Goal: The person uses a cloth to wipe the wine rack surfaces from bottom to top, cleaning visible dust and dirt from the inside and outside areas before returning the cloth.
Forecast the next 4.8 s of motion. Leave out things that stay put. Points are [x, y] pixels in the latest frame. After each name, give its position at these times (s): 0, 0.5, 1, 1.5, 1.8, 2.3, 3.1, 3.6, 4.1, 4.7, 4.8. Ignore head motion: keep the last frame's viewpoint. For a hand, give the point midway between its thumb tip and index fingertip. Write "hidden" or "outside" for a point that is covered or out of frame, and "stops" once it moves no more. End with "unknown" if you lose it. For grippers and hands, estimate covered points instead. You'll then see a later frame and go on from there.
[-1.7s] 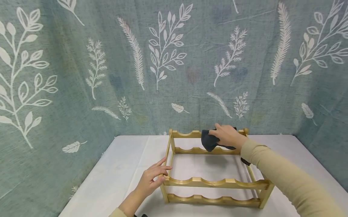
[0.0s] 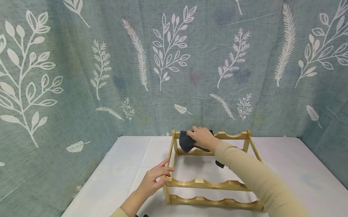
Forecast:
dark blue-grey cloth: [188, 142] [218, 139] [236, 135] [249, 120] [252, 123] [249, 130] [263, 142] [269, 155] [269, 148] [256, 156] [258, 159]
wooden wine rack: [215, 169] [215, 169] [215, 169] [215, 169] [215, 169] [216, 170] [207, 168] [208, 166] [211, 166] [212, 165] [214, 165]
left hand: [163, 177] [164, 177] [164, 177] [164, 177] [164, 177] [163, 176] [153, 148] [157, 135] [166, 136] [186, 169] [186, 168]
right hand: [184, 139] [215, 137] [232, 134] [244, 119] [247, 121] [243, 128] [252, 139] [258, 153] [259, 145] [248, 154] [249, 156]

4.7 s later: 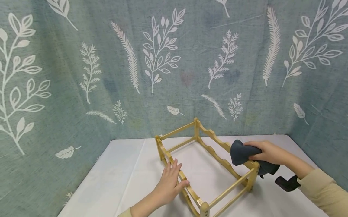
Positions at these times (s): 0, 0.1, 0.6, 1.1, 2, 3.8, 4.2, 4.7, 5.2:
dark blue-grey cloth: [246, 154] [248, 157] [253, 164] [251, 165] [254, 153] hidden [248, 210] [205, 210] [206, 210]
wooden wine rack: [204, 165] [206, 165] [212, 162] [214, 159] stops
left hand: [178, 170] [179, 169] [181, 158] [181, 151] [179, 162] [183, 161] stops
right hand: [238, 152] [240, 155] [244, 162] [243, 164] [245, 154] unknown

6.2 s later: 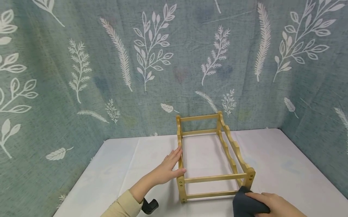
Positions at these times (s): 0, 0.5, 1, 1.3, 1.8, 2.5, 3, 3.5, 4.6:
dark blue-grey cloth: [247, 204] [257, 195] [253, 205] [258, 201] [264, 190] [253, 205] [258, 197] [259, 195] [189, 193]
right hand: [242, 203] [251, 196] [248, 206] [251, 199] [257, 187] [248, 203] [252, 194] [253, 192] [185, 191]

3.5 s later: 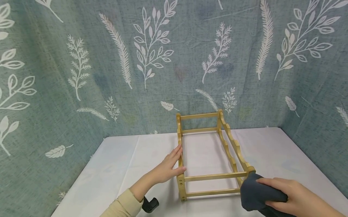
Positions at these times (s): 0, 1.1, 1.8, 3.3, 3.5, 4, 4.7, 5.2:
dark blue-grey cloth: [259, 194] [189, 192] [240, 188] [183, 195] [181, 195] [184, 209] [182, 199] [185, 209]
right hand: [253, 192] [185, 190] [236, 190] [180, 194] [177, 195] [179, 212] [177, 195] [181, 212]

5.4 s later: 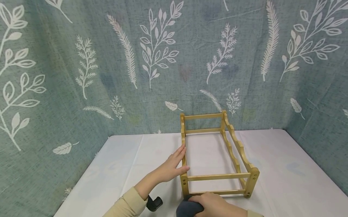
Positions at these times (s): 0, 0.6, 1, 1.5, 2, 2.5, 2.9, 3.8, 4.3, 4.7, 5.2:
dark blue-grey cloth: [188, 208] [196, 196] [205, 184] [210, 133] [203, 134] [196, 141] [192, 139] [199, 138] [203, 140] [215, 140] [199, 135]
right hand: [184, 209] [189, 192] [196, 176] [203, 128] [198, 131] [191, 138] [188, 137] [194, 137] [200, 138] [214, 138] [194, 134]

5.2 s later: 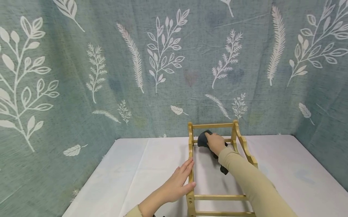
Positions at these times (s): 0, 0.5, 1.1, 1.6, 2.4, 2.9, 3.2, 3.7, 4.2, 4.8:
dark blue-grey cloth: [204, 139] [198, 137] [200, 133] [225, 133] [202, 132] [224, 130] [225, 129] [247, 115] [238, 130] [239, 131]
right hand: [199, 138] [192, 136] [196, 132] [221, 132] [198, 131] [219, 128] [221, 125] [239, 112] [231, 129] [232, 130]

